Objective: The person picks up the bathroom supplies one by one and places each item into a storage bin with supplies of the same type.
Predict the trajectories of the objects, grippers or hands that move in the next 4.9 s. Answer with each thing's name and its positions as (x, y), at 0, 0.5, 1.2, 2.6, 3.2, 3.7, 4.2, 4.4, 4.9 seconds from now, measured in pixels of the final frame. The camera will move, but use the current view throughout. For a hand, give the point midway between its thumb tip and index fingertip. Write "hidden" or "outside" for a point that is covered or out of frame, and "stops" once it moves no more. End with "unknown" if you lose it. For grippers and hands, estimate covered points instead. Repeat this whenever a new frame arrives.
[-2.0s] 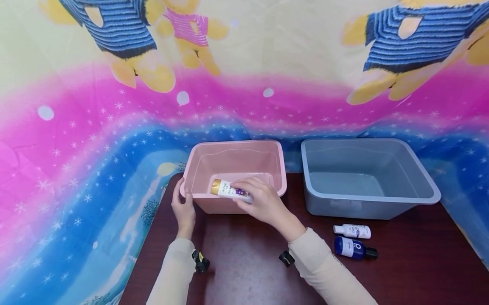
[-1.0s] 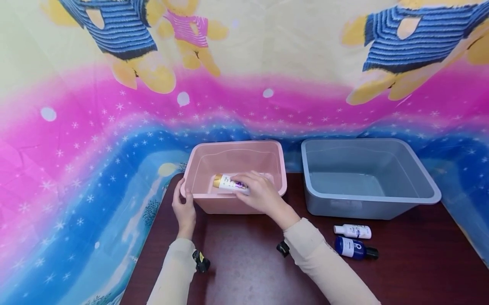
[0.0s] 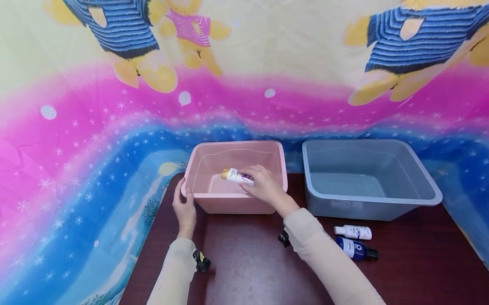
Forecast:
white tube with gold cap: (238, 177) (238, 175) (237, 172) (247, 185) stops

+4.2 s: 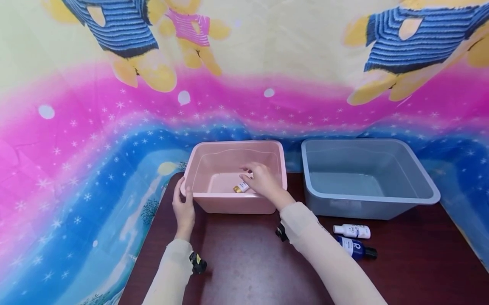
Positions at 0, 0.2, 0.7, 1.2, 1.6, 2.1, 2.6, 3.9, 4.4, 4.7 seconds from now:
left hand: (188, 183) (187, 182) (185, 182) (183, 187) (182, 189) (185, 193) (194, 197) (240, 202) (261, 204) (273, 206)
right hand: (242, 172) (241, 173) (244, 172) (250, 174) (257, 176) (269, 182) (283, 191) (344, 198) (360, 204) (370, 208)

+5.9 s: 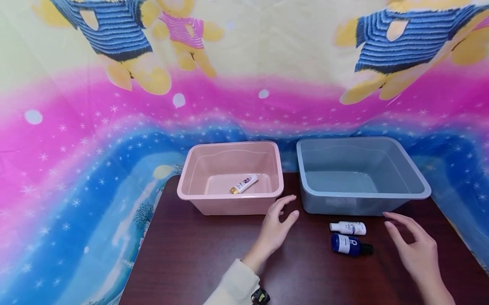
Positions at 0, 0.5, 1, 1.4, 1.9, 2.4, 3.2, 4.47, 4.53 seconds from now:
left hand: (300, 204) (306, 201) (306, 195) (308, 190) (310, 184) (311, 180) stops
right hand: (390, 218) (385, 220) (376, 224) (373, 227) (368, 232) (365, 235) (360, 235) (348, 239) (348, 239)

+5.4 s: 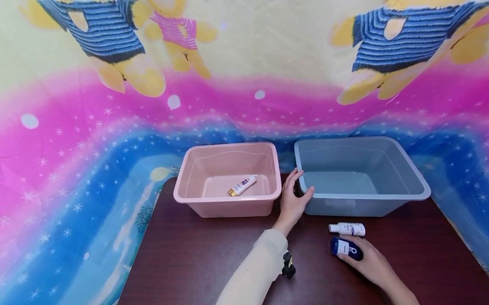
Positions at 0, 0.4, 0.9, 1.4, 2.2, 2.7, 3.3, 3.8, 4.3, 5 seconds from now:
dark blue bottle with black cap: (348, 249) (348, 249) (349, 249) (355, 249) (366, 239) (371, 232) (373, 224) (373, 215) (372, 203) (363, 183)
right hand: (344, 246) (344, 246) (345, 247) (350, 246) (360, 237) (364, 230) (367, 222) (368, 214) (368, 204) (360, 182)

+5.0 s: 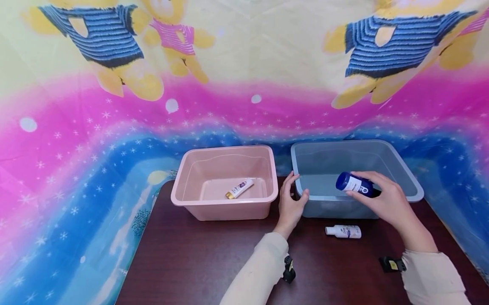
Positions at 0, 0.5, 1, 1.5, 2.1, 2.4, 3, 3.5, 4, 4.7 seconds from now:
dark blue bottle with black cap: (358, 185) (353, 178) (347, 170) (350, 168) (348, 166) (346, 167) (346, 169) (347, 169) (333, 186) (333, 186)
right hand: (354, 184) (350, 176) (345, 169) (348, 166) (347, 166) (346, 167) (344, 167) (346, 168) (352, 163) (360, 164)

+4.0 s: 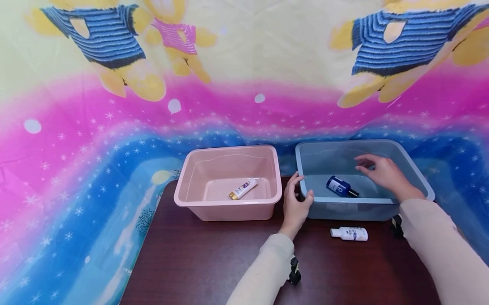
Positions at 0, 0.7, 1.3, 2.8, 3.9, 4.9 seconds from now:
right hand: (359, 164) (367, 165) (376, 173) (385, 208) (370, 224) (362, 227)

